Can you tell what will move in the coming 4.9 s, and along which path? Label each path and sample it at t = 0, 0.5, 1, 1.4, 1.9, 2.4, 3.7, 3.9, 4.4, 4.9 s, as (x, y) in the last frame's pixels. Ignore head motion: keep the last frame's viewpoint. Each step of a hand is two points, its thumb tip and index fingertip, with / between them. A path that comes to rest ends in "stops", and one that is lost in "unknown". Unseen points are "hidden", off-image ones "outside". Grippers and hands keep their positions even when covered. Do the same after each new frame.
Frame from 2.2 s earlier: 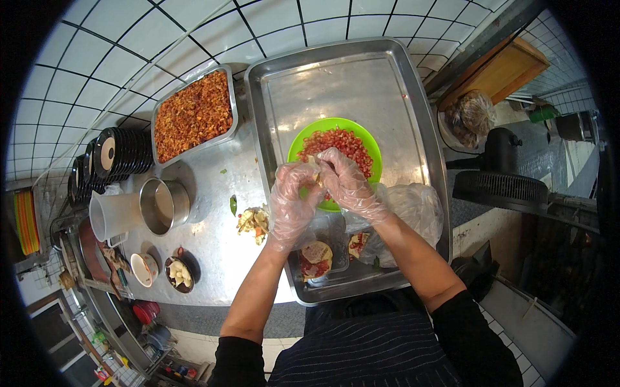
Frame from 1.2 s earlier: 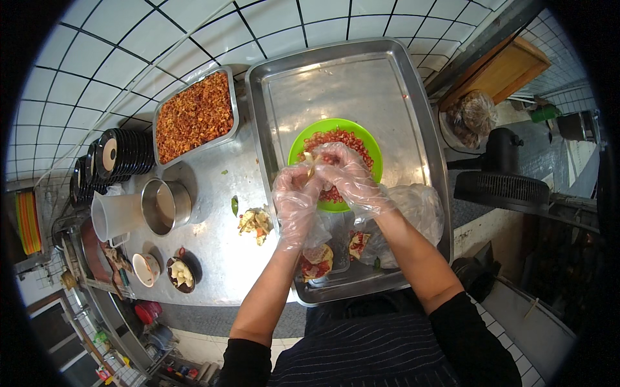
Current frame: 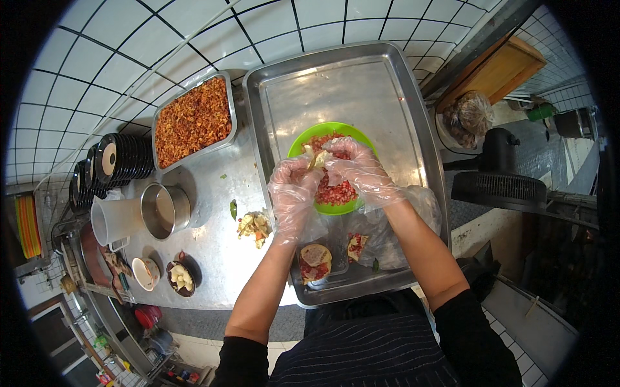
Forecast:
small pale pomegranate rind piece: (317, 159) (307, 155) (247, 224) stops
pomegranate wedge with red seeds: (356, 247) (356, 247) (356, 247) (356, 247) (356, 247) (358, 242) (352, 191) (351, 188) (335, 176) (333, 191)
left hand: (317, 172)/(309, 165) (303, 167)/(292, 159) (245, 231)/(237, 224) (241, 234)/(234, 224) (259, 251)/(257, 246) (361, 260)/(355, 240) (348, 203)/(344, 178) (342, 183)/(344, 169) (321, 169)/(327, 165) (322, 182)/(327, 175)
right hand: (328, 160)/(325, 151) (339, 152)/(331, 145) (353, 152)/(339, 145) (354, 164)/(347, 153) (368, 231)/(364, 224) (363, 248)/(361, 228) (363, 186)/(355, 179) (358, 174)/(354, 171) (338, 188)/(340, 165) (339, 185)/(334, 180)

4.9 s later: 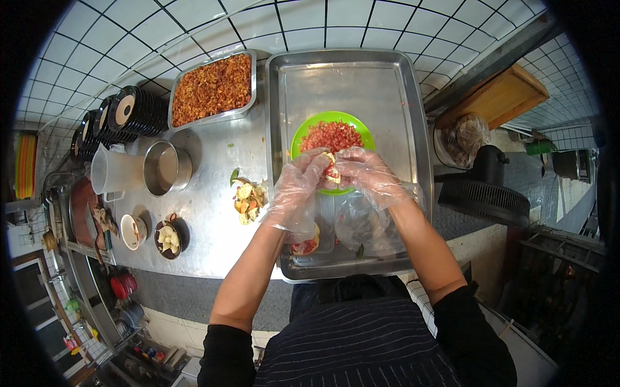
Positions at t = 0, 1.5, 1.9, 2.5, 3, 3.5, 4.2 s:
pomegranate wedge with red seeds: (331, 169) (327, 165) (335, 161) (333, 149) (315, 149) (288, 159) (255, 220)
left hand: (323, 158)/(328, 155) (320, 157)/(326, 165) (328, 151)/(337, 154) (330, 155)/(328, 141) (308, 162)/(312, 147) (282, 168)/(285, 158) (253, 230)/(256, 221)
right hand: (338, 165)/(334, 160) (339, 162)/(332, 160) (347, 161)/(345, 156) (341, 160)/(342, 148) (322, 156)/(316, 150) (295, 170)/(297, 163) (263, 229)/(266, 227)

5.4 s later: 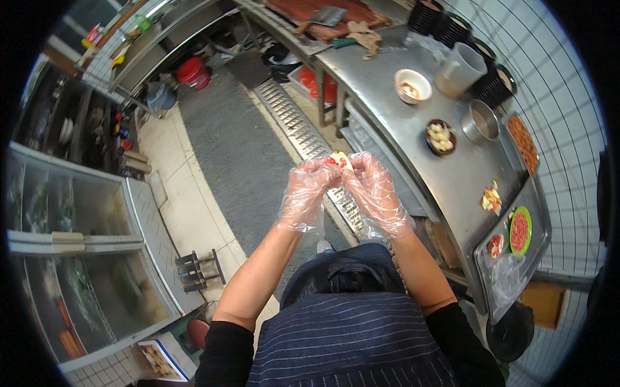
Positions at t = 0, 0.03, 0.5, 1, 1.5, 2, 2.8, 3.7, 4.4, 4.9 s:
pomegranate wedge with red seeds: (338, 161) (329, 159) (251, 126) (210, 80) (183, 70) (157, 68) (149, 47) (146, 44) (150, 41) (157, 51)
left hand: (339, 168)/(337, 162) (330, 166)/(328, 161) (245, 132)/(250, 130) (206, 84)/(210, 85) (177, 73)/(181, 74) (152, 71)/(155, 71) (143, 50)/(146, 50) (140, 46)/(143, 46) (146, 45)/(148, 45) (152, 75)/(152, 76)
right hand: (347, 172)/(348, 168) (338, 170)/(339, 166) (260, 128)/(262, 131) (216, 80)/(217, 81) (187, 69)/(189, 70) (161, 68)/(163, 68) (148, 48)/(150, 47) (148, 47)/(149, 44) (149, 44)/(151, 41) (156, 51)/(159, 50)

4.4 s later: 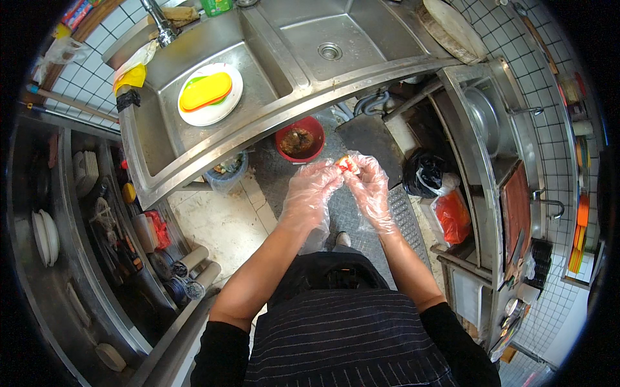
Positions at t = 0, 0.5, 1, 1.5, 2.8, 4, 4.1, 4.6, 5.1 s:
pomegranate wedge with red seeds: (347, 164) (347, 187) (352, 206) (345, 216) (352, 232) (477, 336) (480, 339) (477, 353) (479, 369)
left hand: (330, 169)/(327, 164) (274, 189)/(274, 191) (213, 179)/(221, 175) (234, 212)/(246, 211) (346, 243)/(345, 225) (476, 336)/(473, 335) (481, 338)/(477, 337) (480, 350)/(477, 351) (484, 367)/(481, 367)
right hand: (346, 174)/(348, 161) (349, 192)/(350, 184) (353, 209)/(354, 207) (345, 219)/(346, 216) (356, 238)/(357, 234) (475, 343)/(476, 340) (480, 345)/(479, 342) (477, 358)/(476, 356) (480, 371)/(478, 369)

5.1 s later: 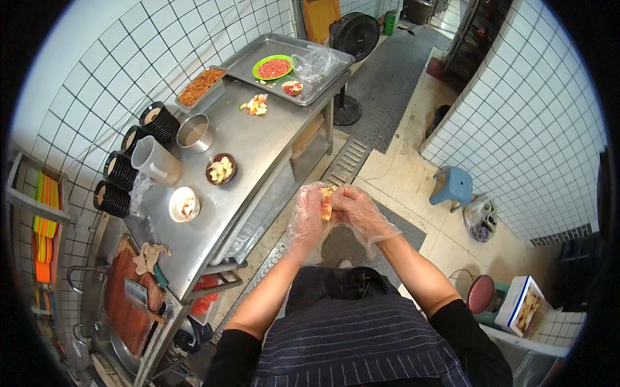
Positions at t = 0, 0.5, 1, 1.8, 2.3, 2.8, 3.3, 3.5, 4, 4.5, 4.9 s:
pomegranate wedge with red seeds: (326, 202) (326, 99) (287, 71) (279, 66) (267, 73) (266, 74) (268, 71) (267, 70) (266, 71) (266, 73) (268, 78)
left hand: (314, 193)/(323, 191) (316, 96)/(322, 98) (280, 66)/(284, 72) (273, 66)/(280, 68) (263, 72)/(265, 77) (263, 70)/(261, 73) (266, 66)/(263, 68) (267, 67)/(263, 68) (263, 69)/(262, 72) (259, 73)/(264, 76) (260, 81)/(266, 86)
right hand: (331, 197)/(329, 203) (328, 92)/(329, 95) (291, 72)/(289, 77) (285, 67)/(281, 68) (276, 73)/(273, 71) stops

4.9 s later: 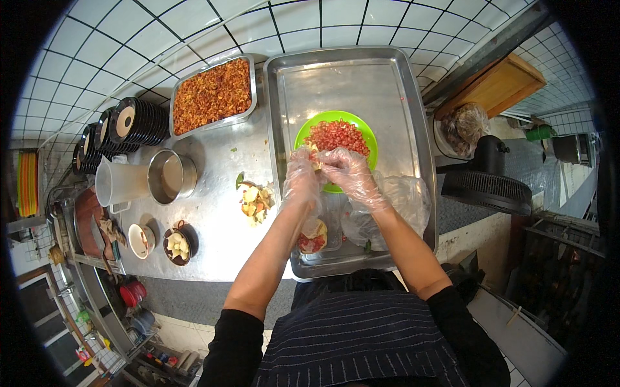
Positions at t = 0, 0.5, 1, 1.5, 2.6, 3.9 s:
pomegranate wedge with red seeds: (314, 157) (312, 150) (320, 159) (323, 173) (317, 172) (326, 171)
left hand: (301, 150)/(310, 152) (301, 146)/(308, 147) (310, 152)/(317, 146) (315, 158)/(324, 157) (317, 174)/(315, 169) (320, 159)/(319, 157)
right hand: (323, 168)/(322, 160) (334, 150)/(332, 144) (327, 158)/(321, 152) (329, 175)/(321, 170) (319, 178)/(321, 165) (332, 164)/(322, 163)

